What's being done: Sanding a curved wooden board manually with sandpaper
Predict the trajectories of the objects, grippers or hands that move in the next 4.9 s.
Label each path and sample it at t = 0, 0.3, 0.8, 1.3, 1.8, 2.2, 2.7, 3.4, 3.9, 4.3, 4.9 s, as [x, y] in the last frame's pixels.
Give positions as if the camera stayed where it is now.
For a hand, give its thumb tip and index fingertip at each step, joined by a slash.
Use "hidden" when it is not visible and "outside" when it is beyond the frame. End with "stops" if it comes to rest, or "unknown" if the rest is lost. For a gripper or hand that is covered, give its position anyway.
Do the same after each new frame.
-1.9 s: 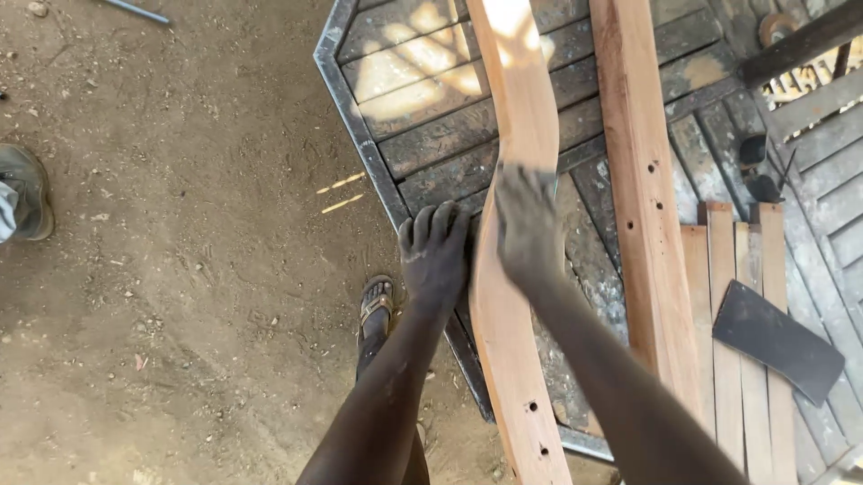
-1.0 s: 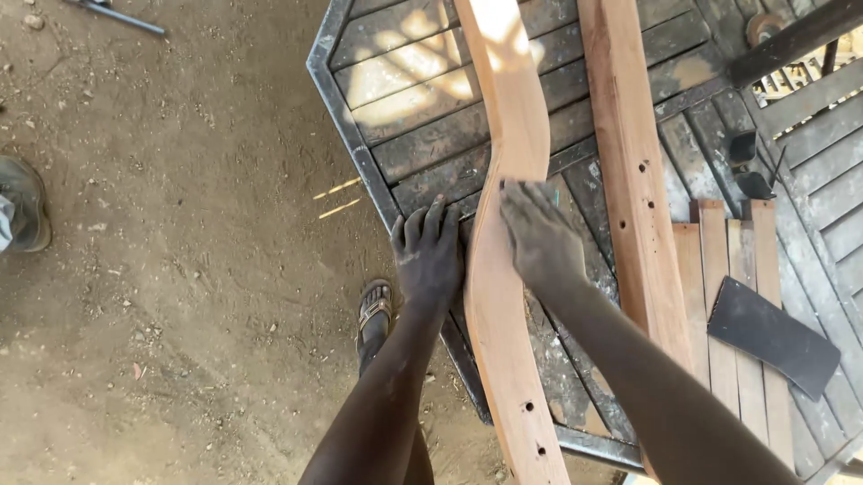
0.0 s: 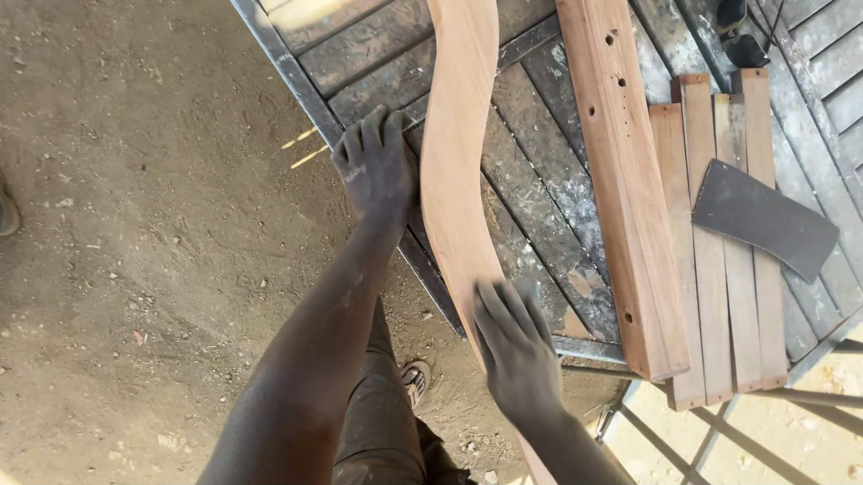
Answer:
dark sandpaper block: [510, 303] [495, 291] [478, 254] [514, 355] [537, 362] [497, 295] outside [555, 443] outside outside outside
left hand: [409, 146]/[406, 119] [416, 140]/[407, 119] [410, 145]/[405, 121] [406, 143]/[402, 120] [415, 139]/[409, 127] [409, 146]/[411, 123] [526, 216]/[513, 204] [525, 192]/[497, 194] [521, 190]/[493, 193] [520, 182]/[488, 184] [515, 181]/[490, 179]
right hand: [485, 334]/[476, 294] [473, 329]/[460, 281] [470, 311]/[441, 258] [486, 387]/[478, 344] [496, 388]/[500, 349] [458, 329]/[474, 290] outside [523, 423]/[554, 410] outside outside outside

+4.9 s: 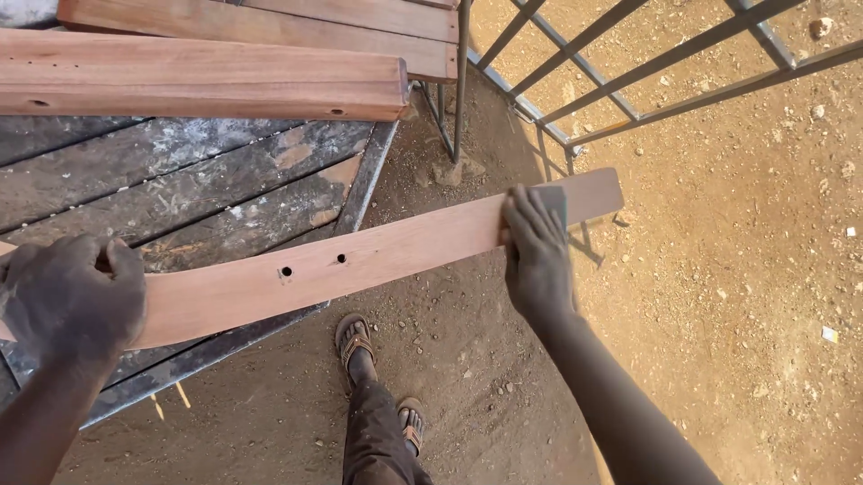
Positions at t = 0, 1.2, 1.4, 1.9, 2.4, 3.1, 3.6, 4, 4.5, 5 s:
dark sandpaper block: [538, 210] [317, 273] [468, 232] [485, 232] [522, 243] [436, 251] [437, 239] [359, 265] [615, 216] [564, 207]
right hand: [526, 220]/[526, 189] [301, 309]/[284, 269] [441, 262]/[426, 233] [469, 270]/[446, 236] [496, 282]/[473, 240] [448, 299]/[400, 259] [439, 287]/[400, 253] [349, 317]/[320, 264] [572, 226]/[577, 196] [560, 232]/[552, 190]

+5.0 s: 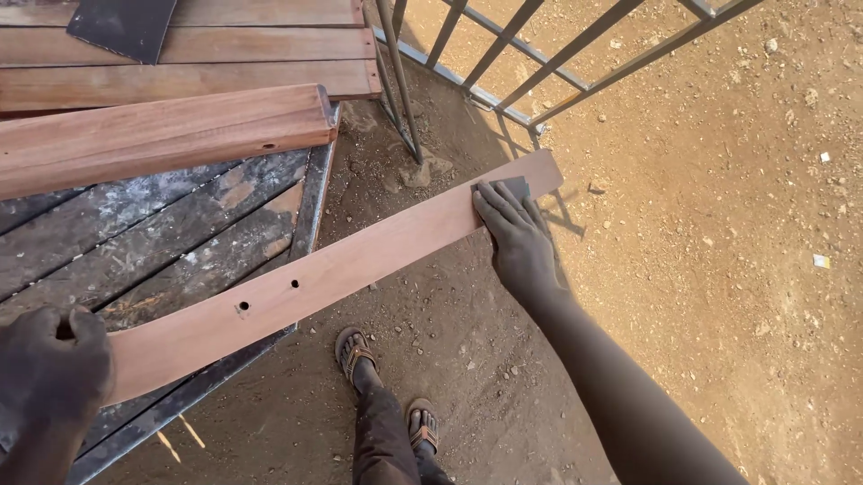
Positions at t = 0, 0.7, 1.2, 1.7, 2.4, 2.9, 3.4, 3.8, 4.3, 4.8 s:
dark sandpaper block: [504, 197] [548, 172] [495, 200] [500, 216] [468, 241] [428, 241] [516, 197] [344, 264] [485, 208] [517, 159]
left hand: [84, 311]/[85, 338] [79, 310]/[86, 337] [74, 314]/[85, 340] [76, 316]/[86, 341] [75, 316]/[83, 340] [76, 316]/[83, 341] [71, 315]/[80, 342] [70, 312]/[79, 329] [77, 313]/[87, 331] [66, 311]/[69, 335]
right hand: [506, 221]/[489, 183] [524, 200]/[507, 164] [487, 231]/[459, 201] [475, 240]/[457, 216] [455, 281]/[429, 245] [419, 266]/[398, 244] [482, 213]/[478, 191] [322, 311]/[309, 279] [449, 237]/[458, 206] [485, 187]/[480, 170]

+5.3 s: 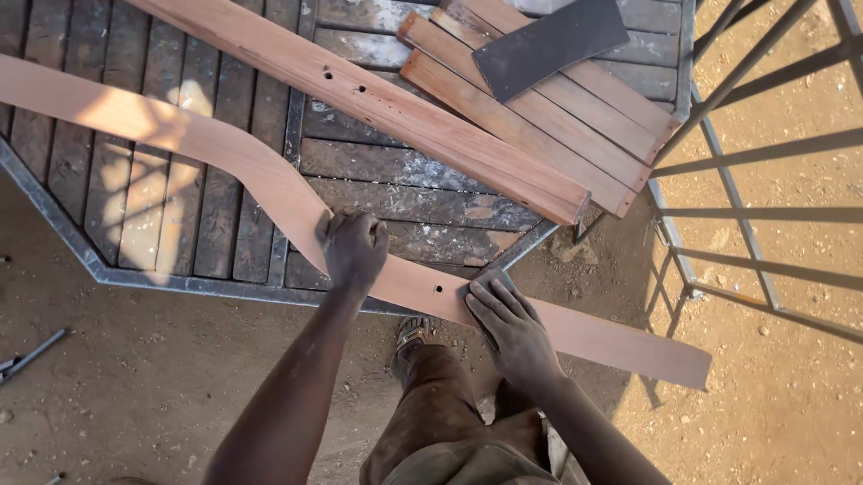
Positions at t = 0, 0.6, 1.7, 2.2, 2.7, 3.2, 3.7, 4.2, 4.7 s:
dark sandpaper block: [491, 294] [589, 318] [621, 320] [646, 333] [452, 277] [639, 334] [505, 290] [526, 300] [542, 299]
left hand: [385, 226]/[380, 231] [606, 357]/[601, 332] [680, 359]/[662, 345] [711, 344]/[667, 347] [500, 302]/[464, 292] [679, 347]/[652, 344] [561, 305]/[532, 302] [583, 318]/[551, 313] [598, 317]/[566, 312]
right hand: [478, 329]/[468, 297] [606, 356]/[584, 340] [651, 343]/[619, 333] [686, 342]/[652, 345] [491, 290]/[454, 289] [671, 346]/[641, 340] [539, 296]/[508, 295] [565, 308]/[529, 307] [581, 306]/[542, 307]

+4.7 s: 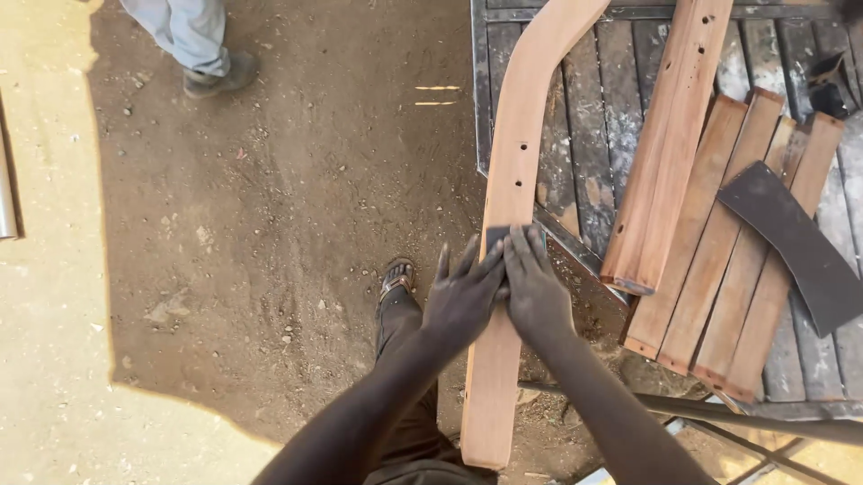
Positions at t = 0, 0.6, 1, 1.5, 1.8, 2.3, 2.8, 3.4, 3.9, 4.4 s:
dark sandpaper block: [515, 242] [517, 193] [507, 277] [489, 238] [498, 187] [505, 377] [498, 435] [495, 408] [492, 468] [501, 402]
left hand: [513, 296]/[511, 262] [516, 230]/[514, 205] [498, 326]/[501, 291] [494, 288]/[490, 257] [490, 219]/[487, 201] [502, 439]/[504, 393] outside/[498, 455] [493, 480]/[493, 443] outside [495, 478]/[498, 441]
right hand: [511, 291]/[508, 243] [520, 229]/[514, 188] [500, 316]/[495, 271] [495, 286]/[485, 242] [487, 220]/[480, 186] [506, 423]/[497, 371] [496, 470]/[489, 423] [489, 458]/[486, 415] outside/[481, 456] [493, 446]/[490, 405]

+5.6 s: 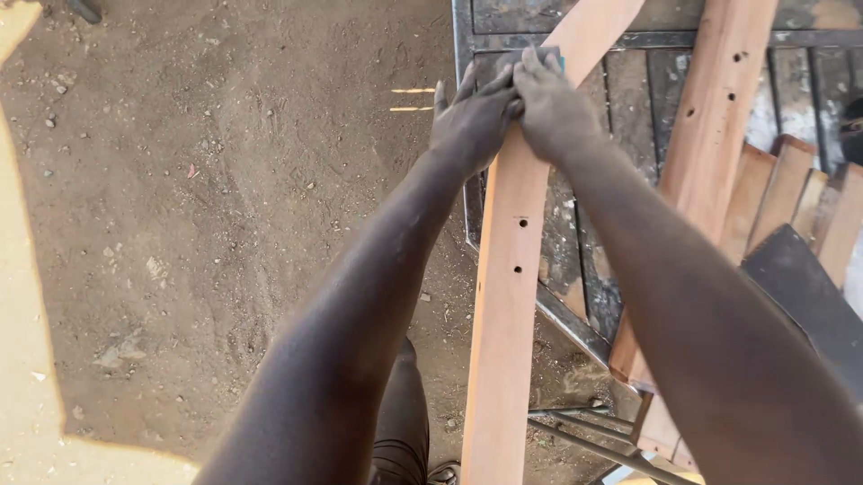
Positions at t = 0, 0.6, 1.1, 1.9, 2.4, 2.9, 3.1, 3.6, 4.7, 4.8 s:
dark sandpaper block: [531, 67] outside [533, 400] [529, 245] outside [518, 386] [526, 297] outside outside outside
left hand: [525, 102]/[532, 82] outside [520, 463]/[528, 413] [525, 302]/[532, 269] outside [511, 459]/[515, 418] [518, 356]/[520, 321] outside outside outside
right hand: [527, 97]/[515, 68] outside [520, 445]/[520, 393] [528, 283]/[520, 243] outside [507, 436]/[506, 390] [506, 342]/[514, 299] outside outside outside

